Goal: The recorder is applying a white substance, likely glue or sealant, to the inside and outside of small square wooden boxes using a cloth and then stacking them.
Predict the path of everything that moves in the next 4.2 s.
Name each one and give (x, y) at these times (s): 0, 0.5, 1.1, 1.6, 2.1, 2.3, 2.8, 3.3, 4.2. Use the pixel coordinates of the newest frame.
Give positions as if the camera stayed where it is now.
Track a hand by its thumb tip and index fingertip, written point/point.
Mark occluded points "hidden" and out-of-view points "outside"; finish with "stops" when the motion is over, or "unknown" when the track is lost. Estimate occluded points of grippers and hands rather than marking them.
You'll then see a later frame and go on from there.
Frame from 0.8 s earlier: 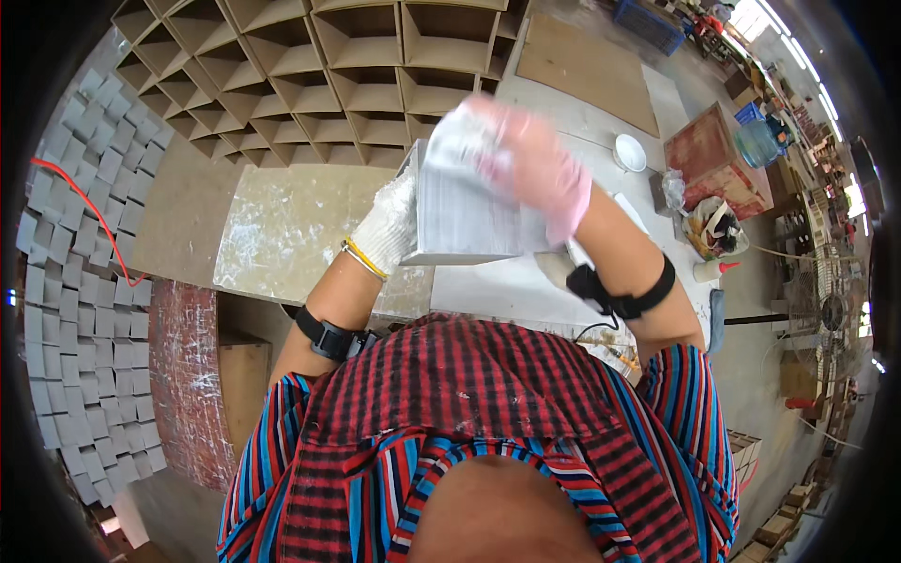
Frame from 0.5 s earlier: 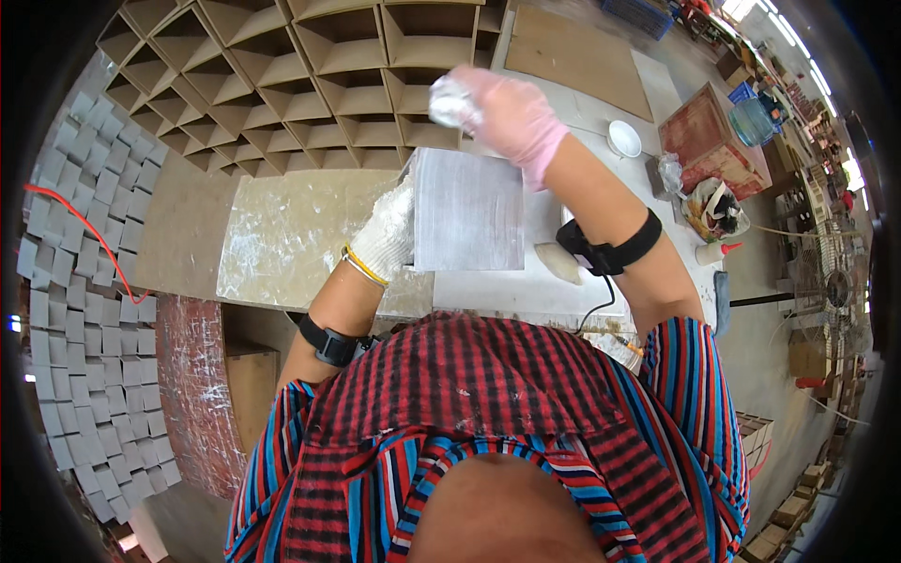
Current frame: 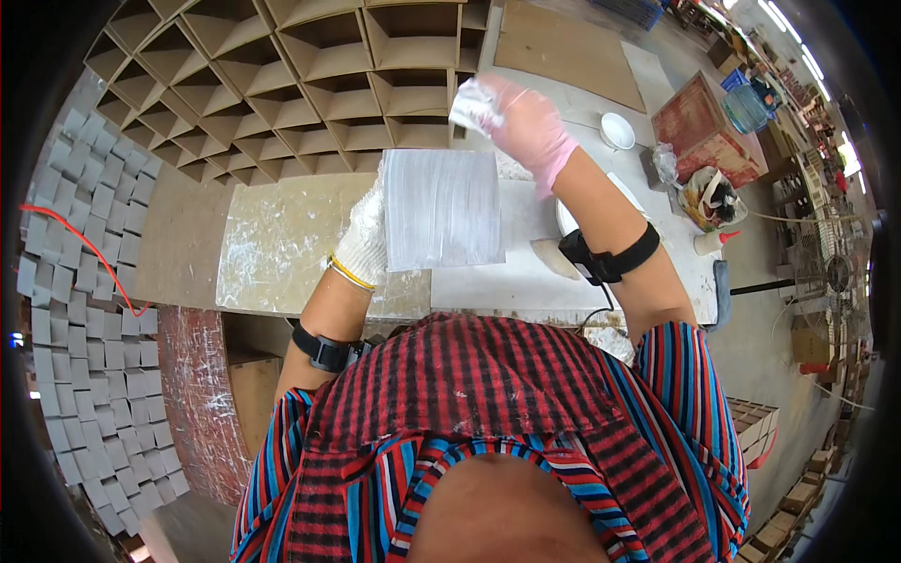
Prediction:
small square wooden box: (442, 208) (429, 188) (397, 161) (397, 148) (400, 143) (403, 148) (394, 151) (422, 171) (433, 194)
white cloth: (474, 108) (474, 127) (425, 164) (405, 203) (475, 134) (442, 170) (467, 146) (469, 124) (441, 140)
left hand: (384, 169)/(414, 172) (383, 178)/(414, 163) (369, 159)/(395, 146) (357, 139)/(393, 124) (357, 138)/(388, 116) (352, 138)/(381, 117) (343, 146)/(381, 123) (357, 146)/(404, 135) (365, 150)/(419, 144)
right hand: (471, 120)/(469, 101) (470, 112)/(453, 120) (418, 165)/(436, 148) (410, 188)/(417, 159) (468, 140)/(474, 117) (446, 172)/(458, 138) (458, 163)/(471, 135) (470, 130)/(474, 99) (438, 159)/(443, 134)

